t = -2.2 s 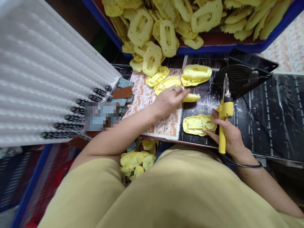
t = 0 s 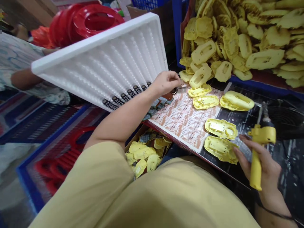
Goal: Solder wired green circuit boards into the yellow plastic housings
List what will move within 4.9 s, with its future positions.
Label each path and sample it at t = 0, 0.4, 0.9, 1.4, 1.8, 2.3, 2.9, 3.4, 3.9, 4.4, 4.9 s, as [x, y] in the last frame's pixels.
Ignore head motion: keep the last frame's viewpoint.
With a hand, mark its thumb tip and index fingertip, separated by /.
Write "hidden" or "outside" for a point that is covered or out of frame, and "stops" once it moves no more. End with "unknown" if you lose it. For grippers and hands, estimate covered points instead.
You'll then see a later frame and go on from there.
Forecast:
yellow soldering gun: [261, 136] [261, 134] [265, 140] [280, 146] outside outside outside outside outside outside outside
wired green circuit board: [168, 95] [228, 143] [232, 150] [239, 153] [260, 178] [280, 202] [262, 193] [247, 185] stops
left hand: [180, 83]/[180, 85] [216, 122]/[215, 125] [222, 141]/[231, 135] [221, 122]/[218, 133] [247, 133]/[253, 141] [269, 164]/[274, 165] [287, 187]/[271, 177] [257, 165]/[257, 168] [262, 166]/[259, 168] [259, 166]/[259, 168] [257, 164]/[258, 166]
right hand: [232, 147]/[242, 138] [235, 144]/[247, 142] [236, 149]/[246, 148] [244, 153]/[256, 154] [268, 183]/[284, 191] [294, 210]/outside [282, 208]/[296, 209] outside outside outside outside

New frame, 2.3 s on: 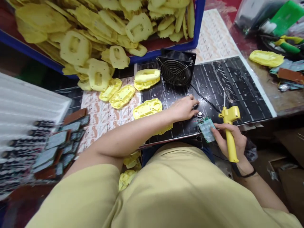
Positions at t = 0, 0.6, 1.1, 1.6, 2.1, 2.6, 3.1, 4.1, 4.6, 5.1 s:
yellow soldering gun: [230, 116] [223, 119] [236, 119] [229, 136] [218, 136] [224, 136] [227, 111] [211, 114] [211, 115] [229, 106]
wired green circuit board: [208, 130] [196, 135] [194, 135] [194, 134] [195, 135] [194, 135] [195, 134] [194, 133] [193, 133] [140, 149]
left hand: [194, 109]/[198, 107] [203, 118]/[196, 119] [191, 116]/[193, 117] [193, 114]/[195, 117] [192, 115]/[195, 117] [191, 116]/[194, 115] [191, 115]/[194, 116] [191, 122]/[195, 119] [187, 122]/[186, 120] [154, 114]/[163, 120]
right hand: [211, 129]/[215, 126] [207, 134]/[209, 129] [225, 143]/[230, 123] [226, 149]/[233, 137] [218, 145]/[219, 146] [230, 148]/[227, 146] [213, 127]/[211, 121] [194, 130]/[198, 125] [193, 128]/[196, 124] [207, 124]/[213, 120]

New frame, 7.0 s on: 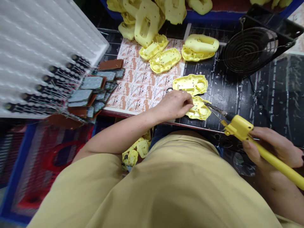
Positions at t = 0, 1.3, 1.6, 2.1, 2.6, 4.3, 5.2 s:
yellow soldering gun: [239, 128] [238, 126] [228, 131] hidden hidden hidden [211, 80]
wired green circuit board: hidden hidden hidden hidden hidden [174, 84] [190, 94]
left hand: [189, 105]/[189, 107] [189, 104]/[189, 105] [189, 109]/[188, 112] [189, 108]/[187, 112] [192, 108]/[193, 112] [172, 73]/[174, 76] [192, 68]/[195, 75]
right hand: [235, 136]/[241, 132] [238, 137]/[243, 140] [234, 142]/[233, 142] unknown

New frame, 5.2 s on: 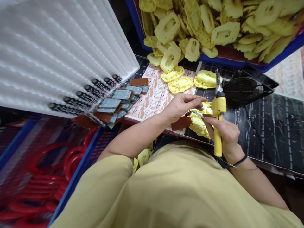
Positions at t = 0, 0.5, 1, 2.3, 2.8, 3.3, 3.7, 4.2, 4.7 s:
yellow soldering gun: [219, 107] [229, 93] [243, 111] [229, 126] [238, 125] [235, 131] [225, 130] [232, 129] [242, 122]
wired green circuit board: [203, 115] [174, 107] hidden [179, 114] [180, 114] [179, 115] [179, 115] [179, 115] hidden
left hand: [210, 101]/[208, 102] [195, 96]/[192, 97] [198, 112]/[200, 113] [198, 109]/[198, 111] [198, 109]/[198, 111] [197, 111]/[199, 112] [197, 112]/[197, 113] [197, 111]/[197, 113] [189, 115]/[202, 104]
right hand: [206, 120]/[202, 121] [213, 112]/[214, 105] [225, 125]/[227, 121] [228, 133]/[233, 134] [237, 132]/[246, 124] [234, 137]/[239, 133] [224, 138]/[231, 139] [232, 136]/[236, 137] [238, 132]/[248, 121]

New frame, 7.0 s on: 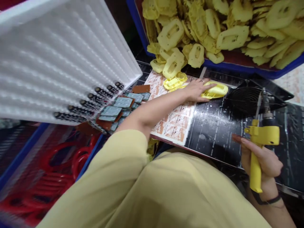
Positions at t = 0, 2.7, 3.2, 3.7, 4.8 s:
yellow soldering gun: [262, 136] hidden hidden [236, 125] [224, 128]
yellow plastic housing: [215, 89] hidden [209, 143] stops
yellow plastic housing: [211, 96] [204, 123] stops
wired green circuit board: hidden hidden hidden [163, 92] [202, 133]
left hand: [207, 103]/[216, 86] [123, 92]/[132, 93] [109, 96]/[110, 103] [153, 88]/[149, 91] [206, 120]/[204, 122]

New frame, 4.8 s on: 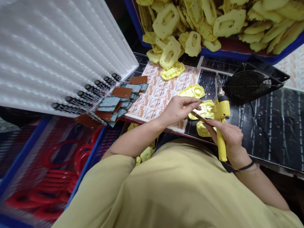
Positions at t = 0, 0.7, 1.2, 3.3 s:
yellow soldering gun: [221, 111] [237, 116] [247, 152] [237, 148]
wired green circuit board: [200, 118] [178, 133] hidden hidden
left hand: [203, 104]/[202, 107] [198, 121]/[200, 123] [199, 123]/[198, 124] [197, 122]/[195, 123]
right hand: [205, 124]/[204, 121] [211, 133]/[217, 124] [245, 159]/[251, 152] [238, 157]/[242, 151]

